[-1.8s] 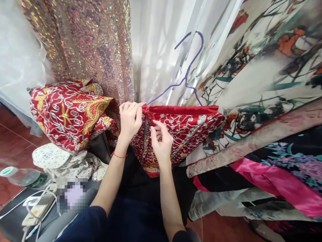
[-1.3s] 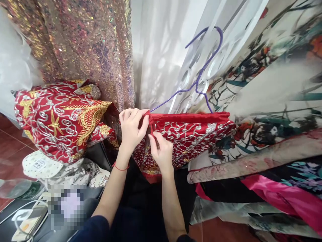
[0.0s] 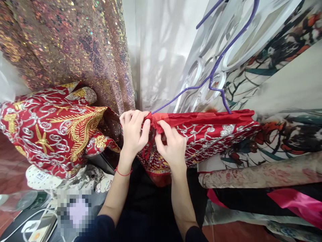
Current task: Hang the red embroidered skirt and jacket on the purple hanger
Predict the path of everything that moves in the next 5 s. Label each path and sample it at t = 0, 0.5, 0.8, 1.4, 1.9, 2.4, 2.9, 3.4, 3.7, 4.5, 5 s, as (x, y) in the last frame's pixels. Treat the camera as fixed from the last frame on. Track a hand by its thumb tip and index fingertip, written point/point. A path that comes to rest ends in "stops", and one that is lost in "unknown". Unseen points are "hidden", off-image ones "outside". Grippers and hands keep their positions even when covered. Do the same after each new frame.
red embroidered skirt: (190, 140) (190, 139) (190, 140) (192, 139) (190, 140) (186, 139) (186, 136) stops
left hand: (145, 121)/(149, 116) (152, 120)/(149, 118) (148, 124)/(148, 119) (152, 119)/(149, 117) (152, 119)/(150, 120) (152, 116)/(149, 118) (148, 123)/(149, 117) (152, 122)/(149, 116) (151, 123)/(149, 115) (153, 125)/(148, 120) (155, 115)/(145, 123)
right hand: (160, 131)/(156, 121) (157, 133)/(153, 124) (155, 139)/(162, 122) (157, 139)/(170, 126) (160, 126)/(170, 120) (157, 127)/(167, 124) (157, 128)/(169, 124) (165, 146)/(165, 147) (161, 161)/(160, 163) (154, 134)/(156, 132) (153, 126)/(150, 128)

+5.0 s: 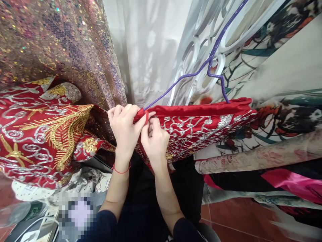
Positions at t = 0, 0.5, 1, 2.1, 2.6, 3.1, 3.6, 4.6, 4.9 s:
red embroidered skirt: (182, 130) (180, 129) (181, 129) (179, 129) (173, 131) (172, 142) (178, 163) outside outside
left hand: (148, 110)/(138, 120) (147, 107)/(143, 114) (150, 107)/(143, 115) (149, 106)/(143, 110) (116, 107)/(116, 103) (127, 116)/(129, 123) (126, 135)/(128, 135) outside outside/(184, 204)
right hand: (147, 122)/(145, 125) (145, 121)/(145, 120) (145, 123)/(142, 128) (146, 151)/(146, 157) (209, 118)/(219, 104) (228, 143)/(223, 138) (232, 157)/(234, 155) (233, 219)/(226, 216) outside

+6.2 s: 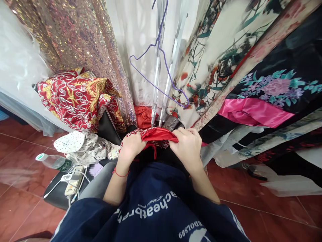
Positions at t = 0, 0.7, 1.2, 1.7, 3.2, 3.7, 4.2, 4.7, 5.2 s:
red embroidered skirt: (155, 137) (136, 96) (117, 93) (95, 90) (78, 118) (65, 118) (50, 119) (23, 126) (109, 104)
right hand: (173, 136)/(172, 140) (151, 133)/(158, 106) unknown

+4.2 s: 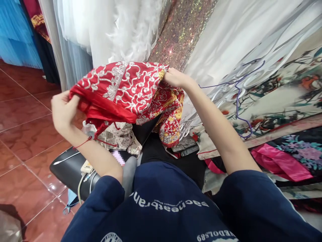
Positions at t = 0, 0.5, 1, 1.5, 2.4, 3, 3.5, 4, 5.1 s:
red embroidered skirt: (133, 93) (139, 90) (207, 107) (200, 129) (196, 132) (221, 125) (222, 120) (217, 120) (214, 115)
purple wire hanger: (237, 83) (237, 83) (237, 83) (237, 83) (237, 83) (237, 83) (237, 83) (237, 83) (250, 76)
left hand: (79, 98)/(82, 102) (65, 69)/(79, 68) (237, 42)/(236, 44) (212, 104)/(206, 108) (196, 109)/(189, 109) (202, 106)/(200, 104) (202, 110)/(200, 108) (202, 108)/(200, 99) unknown
right hand: (160, 72)/(157, 77) (178, 86)/(173, 89) (228, 125)/(228, 111) (196, 150)/(188, 139) (214, 160)/(216, 156) (270, 125)/(260, 126) (261, 104)/(256, 107) (247, 107)/(241, 110) (252, 109)/(248, 111)

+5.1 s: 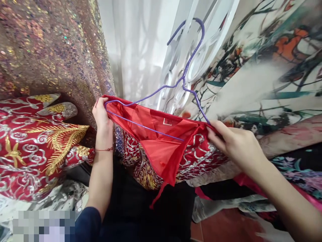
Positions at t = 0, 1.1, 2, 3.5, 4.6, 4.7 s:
red embroidered skirt: (161, 148) (174, 149) (161, 147) (158, 147) (164, 145) (167, 148)
purple wire hanger: (183, 79) (184, 80) (176, 84) stops
right hand: (208, 131)/(206, 128) (236, 125)/(226, 127) (212, 134)/(211, 132) (152, 116)/(155, 119) (221, 135)/(223, 140) (230, 132)/(229, 137)

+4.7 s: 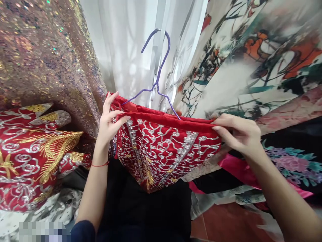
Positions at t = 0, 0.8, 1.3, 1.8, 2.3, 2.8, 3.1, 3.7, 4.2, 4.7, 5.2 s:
red embroidered skirt: (158, 147) (163, 152) (160, 148) (152, 148) (154, 152) (149, 150) (148, 149) (155, 152) (148, 147) (133, 136) (128, 139)
purple wire hanger: (156, 85) (156, 85) (156, 85) (156, 85) (156, 85) (162, 90) (164, 91) (166, 91) (161, 88) (153, 86) (149, 90)
left hand: (130, 115)/(127, 117) (117, 101)/(119, 103) (114, 97)/(114, 106) (102, 103)/(105, 112) (100, 111)/(105, 121) (109, 117)/(114, 104) (117, 125)/(129, 116) (114, 127)/(110, 128) (121, 101)/(119, 104) (121, 94)/(124, 100) (109, 123)/(121, 111)
right hand: (213, 127)/(212, 132) (222, 152)/(220, 155) (214, 123)/(211, 125) (187, 137)/(186, 126) (147, 122)/(147, 125) (139, 113)/(136, 116) (138, 112)/(136, 115) (138, 112)/(137, 116) (136, 110)/(137, 115) (135, 109)/(135, 114) (135, 110)/(134, 114)

